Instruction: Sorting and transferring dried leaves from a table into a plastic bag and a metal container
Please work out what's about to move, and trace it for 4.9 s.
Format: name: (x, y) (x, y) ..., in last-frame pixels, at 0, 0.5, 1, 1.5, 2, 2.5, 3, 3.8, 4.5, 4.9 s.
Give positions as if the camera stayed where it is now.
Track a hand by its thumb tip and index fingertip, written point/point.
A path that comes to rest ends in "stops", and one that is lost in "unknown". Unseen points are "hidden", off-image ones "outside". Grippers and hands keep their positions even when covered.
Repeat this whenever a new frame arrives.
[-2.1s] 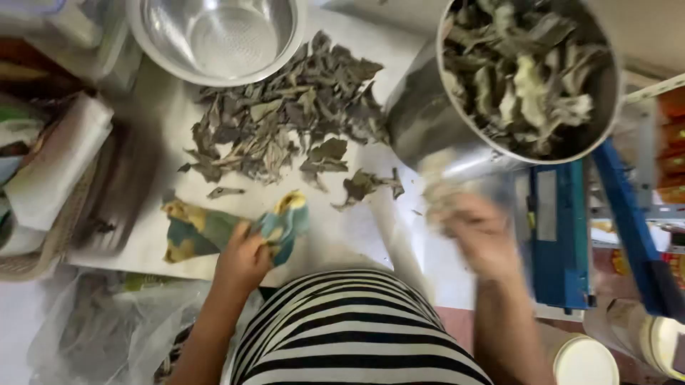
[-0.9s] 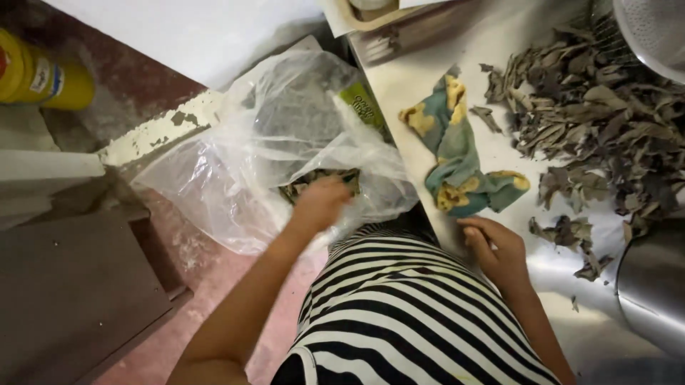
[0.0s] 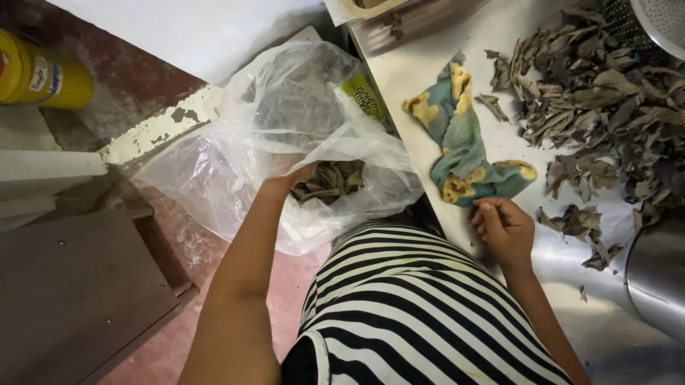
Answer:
broad pale green dried leaf: hidden hidden hidden hidden hidden hidden hidden (321, 183) (558, 253) (611, 257)
left hand: (314, 167)/(318, 157) (334, 180)/(342, 170) (350, 186)/(357, 172) (327, 184)/(319, 164) (318, 177)/(308, 165) (344, 174)/(331, 166) (346, 192)/(345, 177) (317, 164)/(322, 169) (548, 267)/(528, 260) (532, 246)/(544, 225)
right hand: (486, 202)/(476, 203) (487, 202)/(478, 203) (487, 203)/(478, 203) (488, 203)/(479, 203) (489, 203)/(479, 205) (489, 199)/(481, 201) (488, 199)/(480, 201) (491, 204)/(486, 206) (597, 257)/(586, 243) (618, 290)/(621, 284)

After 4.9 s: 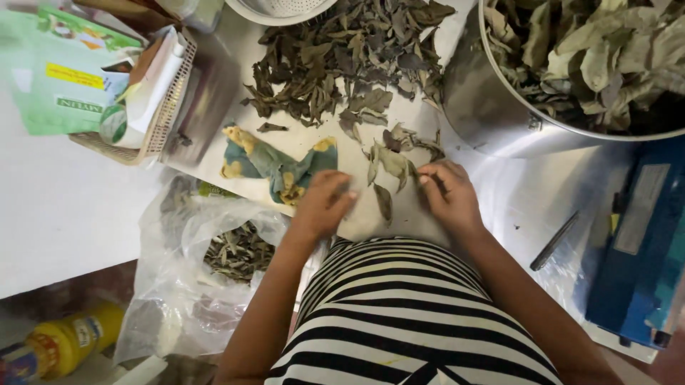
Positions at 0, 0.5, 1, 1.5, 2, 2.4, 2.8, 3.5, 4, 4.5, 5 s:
teal and yellow cloth: (280, 166) (277, 159) (280, 167) (277, 161) (274, 166) (275, 165) (260, 158) (278, 163) (275, 167) (279, 161) (276, 160)
broad pale green dried leaf: (394, 163) (390, 166) (392, 168) (409, 166) (386, 160) (347, 181) (334, 174) (350, 154) (331, 191) hidden hidden
left hand: (353, 198)/(349, 178) (325, 183)/(311, 148) (292, 161)/(298, 157) (317, 184)/(308, 164) (290, 150)/(291, 162) (336, 180)/(335, 172) (302, 160)/(298, 160) (341, 194)/(345, 182) (324, 194)/(325, 187) (326, 180)/(334, 176) (336, 179)/(340, 171)
right hand: (422, 179)/(419, 173) (402, 179)/(404, 159) (404, 178)/(407, 159) (412, 175)/(420, 167) (386, 181)/(381, 166) (345, 190)/(327, 177) (350, 195)/(331, 170) (353, 160)/(342, 185) (341, 184)/(346, 179) (348, 173)/(340, 162) (355, 161)/(341, 165)

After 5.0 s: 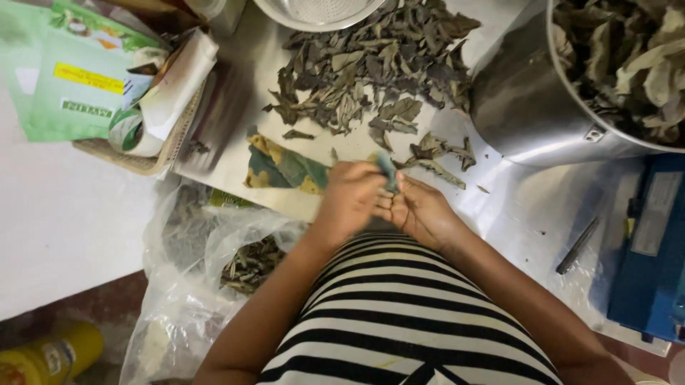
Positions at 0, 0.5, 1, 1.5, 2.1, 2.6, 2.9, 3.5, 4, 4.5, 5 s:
teal and yellow cloth: (308, 173) (308, 173) (310, 175) (294, 176) (300, 174) (301, 182) (300, 186) (317, 209) (258, 231) (307, 215) (312, 203)
broad pale green dried leaf: hidden hidden hidden (371, 183) (372, 192) (500, 147) hidden hidden hidden hidden hidden
narrow green dried leaf: (394, 208) (394, 208) (394, 208) (394, 208) (394, 208) (394, 208) (394, 208) (394, 208) (394, 208) (372, 191) (371, 208)
left hand: (376, 192)/(382, 184) (375, 187)/(383, 181) (387, 192)/(395, 189) (351, 176)/(357, 171) (360, 188)/(371, 180) (306, 192)/(308, 192) (299, 204)/(301, 194) (316, 223)/(314, 203) (235, 252)/(208, 209) (338, 215)/(324, 194) (358, 220)/(339, 211)
right hand: (398, 174)/(384, 178) (398, 169)/(388, 178) (401, 166)/(375, 177) (391, 186)/(381, 184) (383, 191)/(379, 186) (553, 164)/(546, 155) unknown

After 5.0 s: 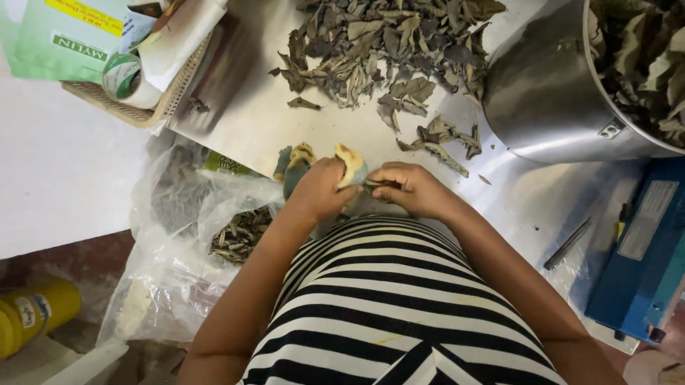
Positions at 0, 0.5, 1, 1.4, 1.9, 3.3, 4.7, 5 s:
teal and yellow cloth: (316, 171) (316, 179) (311, 183) (308, 178) (308, 176) (307, 177) (303, 165) (300, 167)
narrow green dried leaf: (375, 183) (356, 174) (374, 167) (379, 167) (379, 171) (373, 162) (382, 155) (392, 149)
left hand: (361, 193)/(342, 182) (357, 175)/(340, 163) (359, 192)/(355, 191) (355, 182)/(354, 183) (351, 176)/(347, 177) (347, 179)/(345, 175) (344, 150)/(336, 135) (341, 153)/(332, 150)
right hand: (372, 196)/(369, 188) (366, 188)/(362, 181) (377, 184)/(366, 157) (379, 189)/(371, 155) (378, 193)/(369, 154) (388, 168)/(380, 163) (381, 183)/(383, 172) (404, 163)/(399, 145)

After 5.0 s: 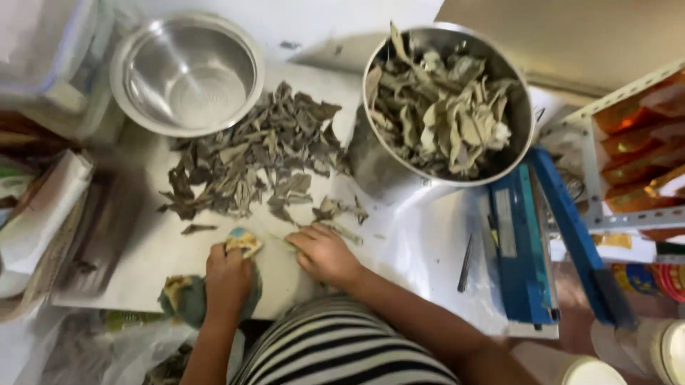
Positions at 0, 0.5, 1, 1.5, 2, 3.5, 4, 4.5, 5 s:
teal and yellow cloth: (209, 287) (207, 287) (211, 282) (212, 285) (223, 286) (223, 289) (220, 281) (207, 281) (203, 286)
narrow green dried leaf: (284, 243) (425, 117) hidden hidden hidden hidden hidden hidden hidden
small brown dried leaf: (318, 281) (318, 281) (318, 281) (300, 252) (296, 257) (296, 256) (297, 250) (292, 262) (462, 140)
left hand: (247, 258)/(238, 258) (247, 257)/(241, 255) (248, 257)/(242, 254) (251, 257)/(244, 252) (277, 264)/(275, 272) (276, 272)/(276, 274) (267, 259)/(268, 259) (246, 253)/(249, 250) (241, 255)/(245, 258)
right hand: (299, 251)/(288, 238) (439, 133)/(437, 97) unknown

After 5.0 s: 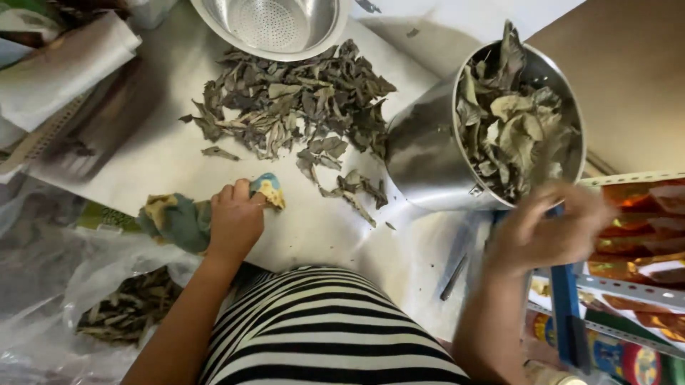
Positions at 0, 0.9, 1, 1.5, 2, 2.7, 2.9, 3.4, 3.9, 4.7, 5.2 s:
teal and yellow cloth: (203, 217) (230, 216) (230, 216) (230, 216) (230, 216) (230, 216) (230, 216) (230, 216) (230, 216) (221, 214) (222, 214)
small bunch of dried leaves: hidden hidden hidden hidden hidden hidden (179, 285) (221, 266) (343, 228) (323, 220) (334, 209)
left hand: (255, 199)/(256, 204) (210, 289)/(215, 287) (172, 308)/(170, 314) (149, 280)/(145, 267) (180, 316)/(173, 298) (194, 289)/(190, 286) (187, 288)/(181, 285) (239, 273)/(228, 257) (349, 243)/(352, 220) (276, 229)/(273, 200) (270, 208)/(271, 206)
right hand: (565, 191)/(571, 190) (311, 234)/(306, 234) (306, 239)/(304, 242) (285, 244)/(298, 242) (282, 243)/(296, 243) (284, 240)/(298, 242) (286, 238)/(300, 240) (298, 221)/(297, 208) (363, 249)/(355, 245) (320, 233)/(320, 217) (335, 221)/(340, 213)

